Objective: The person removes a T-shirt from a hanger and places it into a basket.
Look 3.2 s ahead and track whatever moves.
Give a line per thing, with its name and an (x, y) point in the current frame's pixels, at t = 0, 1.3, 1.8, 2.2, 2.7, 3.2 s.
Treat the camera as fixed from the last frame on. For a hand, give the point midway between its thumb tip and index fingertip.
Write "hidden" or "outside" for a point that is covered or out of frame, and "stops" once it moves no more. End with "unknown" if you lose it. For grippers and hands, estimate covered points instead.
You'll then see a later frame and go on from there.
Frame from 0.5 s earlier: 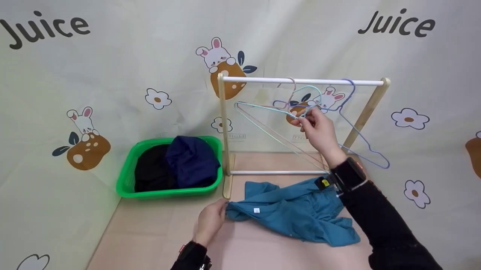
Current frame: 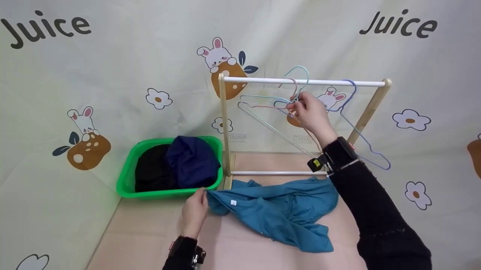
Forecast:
teal T-shirt: (278, 211) (279, 213) (278, 213) (276, 214) (254, 207) (203, 160)
left hand: (204, 193) (257, 213) (255, 219) (249, 221) (221, 193) (168, 155)
right hand: (290, 104) (293, 128) (300, 139) (309, 150) (324, 156) (334, 165)

